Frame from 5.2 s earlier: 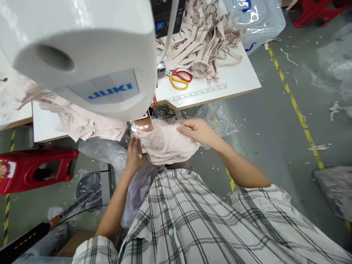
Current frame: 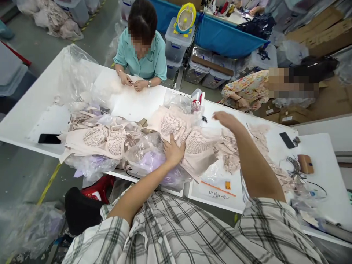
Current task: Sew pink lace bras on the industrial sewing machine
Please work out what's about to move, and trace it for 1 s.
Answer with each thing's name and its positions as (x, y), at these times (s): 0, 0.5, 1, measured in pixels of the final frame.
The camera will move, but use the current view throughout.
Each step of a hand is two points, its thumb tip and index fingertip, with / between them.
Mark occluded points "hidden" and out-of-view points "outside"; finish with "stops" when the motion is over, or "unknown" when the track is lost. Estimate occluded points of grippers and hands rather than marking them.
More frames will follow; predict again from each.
stack of pink lace bras: (184, 139) (141, 170) hidden
left hand: (182, 143)/(169, 134) (125, 195)/(127, 190) outside

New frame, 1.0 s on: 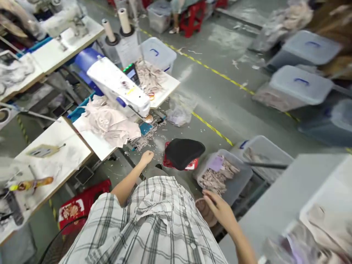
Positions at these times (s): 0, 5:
left hand: (157, 153)/(155, 152) (155, 157)/(161, 156)
right hand: (205, 201)/(202, 199) (156, 137)/(152, 146)

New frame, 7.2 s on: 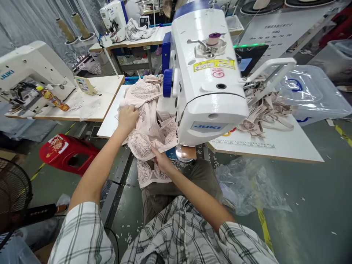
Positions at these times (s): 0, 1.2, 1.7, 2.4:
pile of pink lace bras: (145, 103) (145, 103) (145, 103) (142, 114)
small white scrap: hidden (116, 176) (120, 126) hidden
left hand: (137, 116)/(139, 117) (127, 190)/(133, 184) (127, 129)/(120, 121) (140, 78)/(134, 82)
right hand: (151, 146)/(149, 142) (167, 170)/(164, 168) (173, 179)/(175, 185) (180, 182)/(181, 186)

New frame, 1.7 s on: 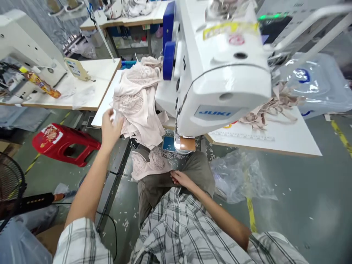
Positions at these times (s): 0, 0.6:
left hand: (122, 119)/(114, 110) (136, 61)/(130, 66)
right hand: (169, 171)/(172, 177) (177, 174)/(177, 178)

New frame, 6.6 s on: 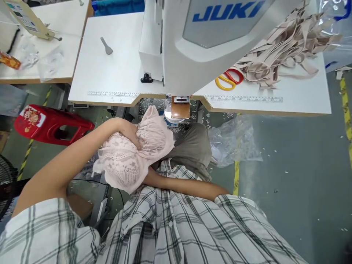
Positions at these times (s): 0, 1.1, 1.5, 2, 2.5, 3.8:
pile of pink lace bras: (135, 150) (138, 139) (130, 142) (130, 120) stops
pink lace bra: hidden hidden hidden (209, 165) hidden (203, 147)
left hand: (138, 141)/(136, 135) (135, 139)/(135, 139) (124, 156)/(119, 168) (189, 131)/(180, 124) unknown
right hand: (130, 176)/(128, 162) (142, 142)/(145, 133) (136, 150)/(137, 133) (217, 169)/(233, 162) (244, 101)/(240, 102) (218, 108)/(200, 117)

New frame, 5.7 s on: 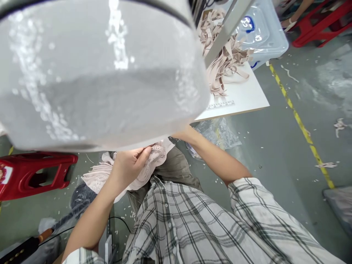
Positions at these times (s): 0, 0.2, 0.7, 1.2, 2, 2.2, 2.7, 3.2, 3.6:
left hand: (150, 148)/(154, 147) (150, 148)/(153, 147) (149, 149)/(153, 143) (139, 151)/(143, 149) (141, 149)/(144, 145) (141, 151)/(143, 145) (141, 147)/(144, 144) (142, 146)/(145, 145) (137, 147)/(139, 144)
right hand: (152, 123)/(158, 125) (153, 124)/(158, 126) (155, 124)/(157, 126) (151, 122)/(152, 120) (153, 121)/(151, 120) (153, 121)/(152, 120) (152, 120)/(152, 121) (151, 119)/(151, 118) (151, 118)/(150, 118)

